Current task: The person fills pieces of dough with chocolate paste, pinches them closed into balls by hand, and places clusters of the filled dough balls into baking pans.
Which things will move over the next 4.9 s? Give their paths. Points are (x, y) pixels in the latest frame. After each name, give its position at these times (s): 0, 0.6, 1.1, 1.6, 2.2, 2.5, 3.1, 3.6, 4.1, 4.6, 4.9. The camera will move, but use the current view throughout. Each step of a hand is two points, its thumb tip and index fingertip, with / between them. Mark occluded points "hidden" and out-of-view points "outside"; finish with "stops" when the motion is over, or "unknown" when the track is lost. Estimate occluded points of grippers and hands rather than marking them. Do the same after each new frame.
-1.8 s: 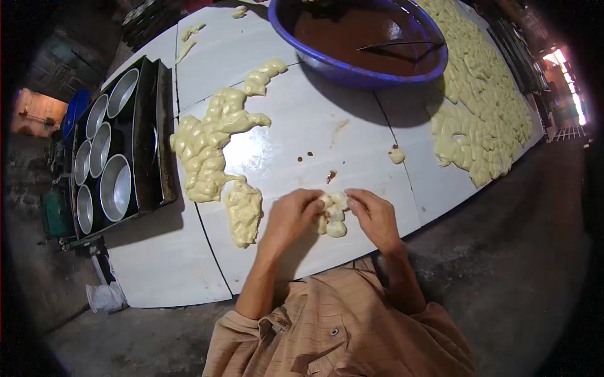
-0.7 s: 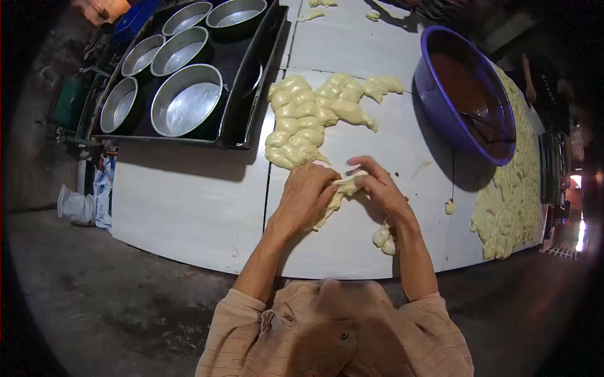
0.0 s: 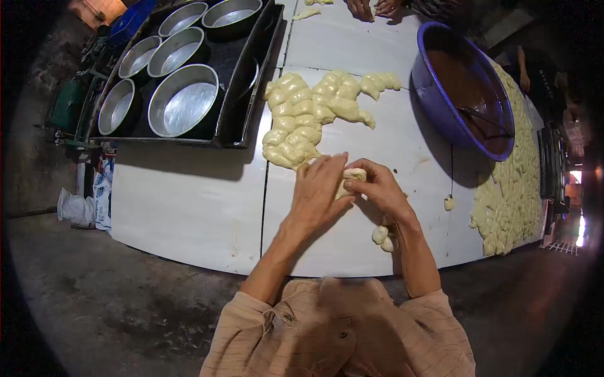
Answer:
flat lump of pale dough: (340, 188) (324, 190) (317, 201) stops
small piece of dough: hidden (364, 180) (399, 172) (424, 174) (479, 121) (459, 121) (461, 154) (432, 160) (440, 168) (439, 195) (428, 204)
left hand: (349, 194)/(345, 156) (354, 195)/(357, 176) (388, 207)/(373, 160) (436, 176)/(413, 133) (436, 167)/(425, 142) (422, 166)/(414, 155) (461, 156)/(463, 159) (435, 159)/(428, 148) (452, 159)/(444, 156) (447, 198)/(450, 188) (438, 191)/(432, 189)
right hand: (348, 185)/(346, 174) (357, 188)/(357, 183) (413, 173)/(402, 161) (425, 178)/(434, 161) (491, 111)/(484, 115) (462, 119)/(459, 122) (478, 138)/(472, 138) (438, 174)/(443, 159) (437, 184)/(445, 165) (457, 185)/(458, 189) (440, 207)/(445, 197)

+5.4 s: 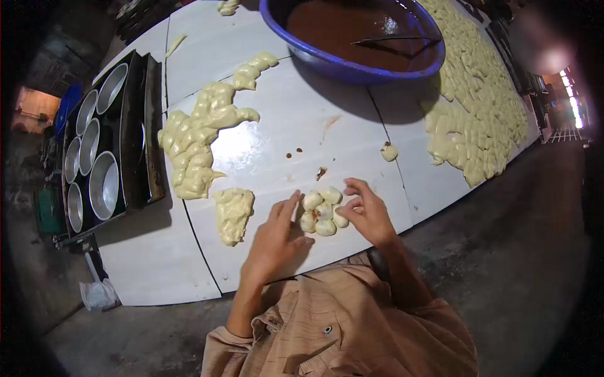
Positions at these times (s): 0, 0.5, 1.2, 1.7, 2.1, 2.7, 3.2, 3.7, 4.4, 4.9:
cluster of filled dough balls: (323, 211) (323, 213) (286, 221) (104, 195) (112, 187) stops
flat lump of pale dough: (233, 214) (233, 214) (233, 214) (233, 214) (233, 214) (233, 214) (234, 213) (244, 221) (226, 232) (234, 233)
left hand: (306, 241)/(297, 194) (315, 244)/(293, 193) (293, 243)/(268, 199) (103, 211)/(91, 176) (109, 200)/(104, 181) (209, 244)/(200, 233) (216, 244)/(201, 215) (239, 203)/(237, 192) (212, 243)/(193, 215) (245, 245)/(228, 204)
right hand: (342, 208)/(348, 183) (354, 212)/(360, 187) (300, 216)/(289, 200) (103, 180)/(109, 171) (116, 177)/(116, 173) (249, 213)/(254, 205) (242, 247)/(238, 237) (246, 249)/(248, 234) (256, 242)/(257, 224) (241, 241)/(248, 229)

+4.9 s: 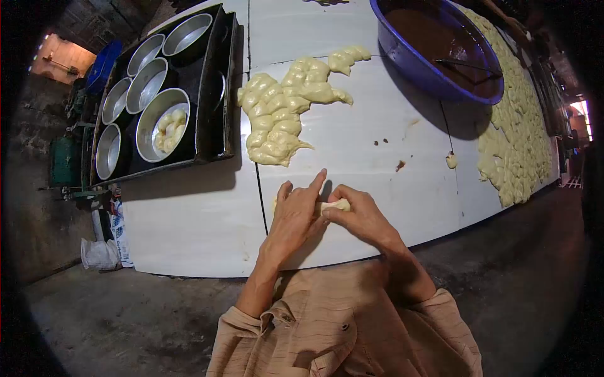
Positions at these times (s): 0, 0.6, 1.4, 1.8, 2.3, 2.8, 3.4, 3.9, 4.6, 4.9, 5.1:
flat lump of pale dough: (316, 206) (285, 205) (298, 206) stops
small piece of dough: hidden (351, 205) (371, 200) (390, 208) (400, 170) (377, 143) (428, 75) (443, 75) (370, 130) (371, 131) (370, 149)
left hand: (326, 220)/(323, 174) (331, 215)/(334, 202) (372, 210)/(368, 195) (417, 224)/(390, 167) (364, 180)/(320, 146) (327, 176)/(289, 149) (311, 182)/(280, 158) (403, 133)/(400, 120) (354, 130)/(352, 123) (377, 130)/(372, 121) (378, 125)/(375, 126)
right hand: (328, 215)/(333, 204) (337, 213)/(337, 208) (376, 202)/(375, 193) (399, 209)/(398, 195) (397, 170)/(402, 164) (388, 129)/(387, 129) (429, 75)/(429, 76) (450, 44)/(444, 47) (372, 143)/(379, 115) (376, 134)/(374, 126) (379, 146)/(372, 139)

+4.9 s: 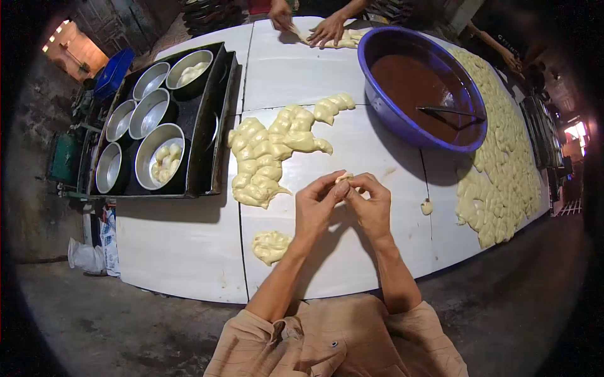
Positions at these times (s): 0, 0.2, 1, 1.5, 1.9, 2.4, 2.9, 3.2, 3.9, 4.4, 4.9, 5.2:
flat lump of pale dough: (271, 246) (271, 246) (271, 246) (271, 246) (281, 246) (285, 247) (278, 243) (276, 243) (274, 244) (288, 242) (286, 240) (281, 240)
small piece of dough: (343, 182) (342, 198) (339, 211) (338, 219) (348, 218) stops
small piece of dough: hidden hidden hidden hidden hidden hidden hidden hidden hidden hidden (317, 250) (335, 226)
left hand: (344, 184)/(342, 175) (345, 180)/(346, 178) (356, 208)/(358, 200) (324, 202)/(330, 203) (274, 240)/(271, 225) (281, 249)/(285, 232) (271, 242)/(275, 229) (277, 249)/(282, 229) (269, 223)/(272, 210) (288, 257)/(291, 216) (290, 250)/(296, 239) (314, 262)/(302, 222)
right hand: (344, 187)/(344, 179) (347, 198)/(341, 191) (357, 195)/(363, 203) (347, 229)/(348, 212) (318, 243)/(325, 233) (287, 260)/(301, 239) (278, 249)/(285, 231) (280, 242)/(284, 236) (287, 255)/(293, 242) (288, 248)/(292, 238) (307, 254)/(310, 249) (344, 234)/(336, 220)

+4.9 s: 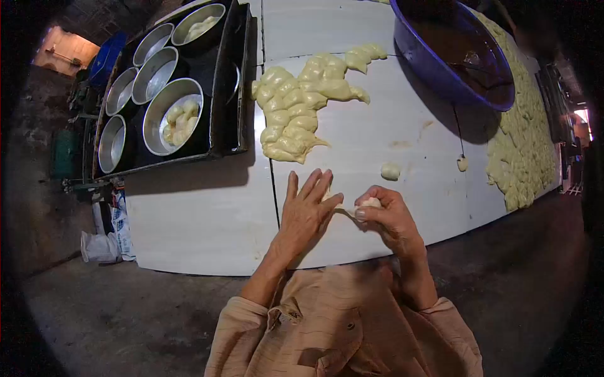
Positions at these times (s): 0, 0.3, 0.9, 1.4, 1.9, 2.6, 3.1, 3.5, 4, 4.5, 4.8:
flat lump of pale dough: (327, 198) (322, 199) (313, 200) (313, 200) (313, 200) (313, 200) (313, 200) (313, 200) (313, 200) (313, 200) (312, 205)
small piece of dough: (369, 206) (387, 178) (408, 172) (468, 80) (449, 75) (409, 124) (395, 136) (409, 142) (395, 154) (393, 165) (391, 171)
left hand: (332, 209)/(340, 196) (366, 221)/(350, 175) (442, 169)/(416, 123) (438, 147)/(425, 116) (418, 143)/(412, 134) (403, 124)/(399, 120) (405, 116)/(400, 117) (414, 136)/(414, 124) (400, 137)/(392, 129) (293, 195)/(281, 174) (302, 206)/(287, 167)
right hand: (359, 211)/(361, 206) (404, 187)/(391, 171) (421, 173)/(423, 159) (486, 72)/(482, 66) (456, 70)/(454, 76) (422, 135)/(423, 110) (413, 142)/(407, 132) (431, 126)/(433, 122) (414, 158)/(413, 144) (357, 176)/(358, 171) (314, 195)/(315, 182)

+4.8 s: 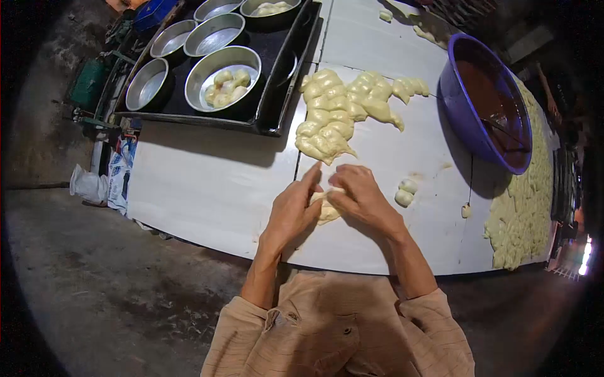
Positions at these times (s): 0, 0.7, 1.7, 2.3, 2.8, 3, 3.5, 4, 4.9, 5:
flat lump of pale dough: (326, 206) (344, 196) hidden (331, 203) stops
small piece of dough: hidden (361, 191) (402, 188) (486, 177) (482, 130) (499, 126) (436, 162) (422, 174) (424, 206) (434, 209)
left hand: (320, 203)/(317, 163) (351, 206)/(339, 157) (398, 188)/(394, 177) (488, 204)/(462, 139) (429, 177)/(426, 163) (439, 174)/(435, 162) (423, 158)/(421, 155) (426, 155)/(420, 154) (422, 192)/(419, 186) (399, 184)/(390, 165)
right hand: (334, 196)/(338, 186) (353, 202)/(354, 184) (403, 187)/(397, 173) (495, 170)/(492, 162) (481, 131)/(477, 130) (498, 115)/(493, 120) (445, 171)/(445, 152) (428, 179)/(422, 165) (428, 216)/(433, 206) (440, 211)/(441, 200)

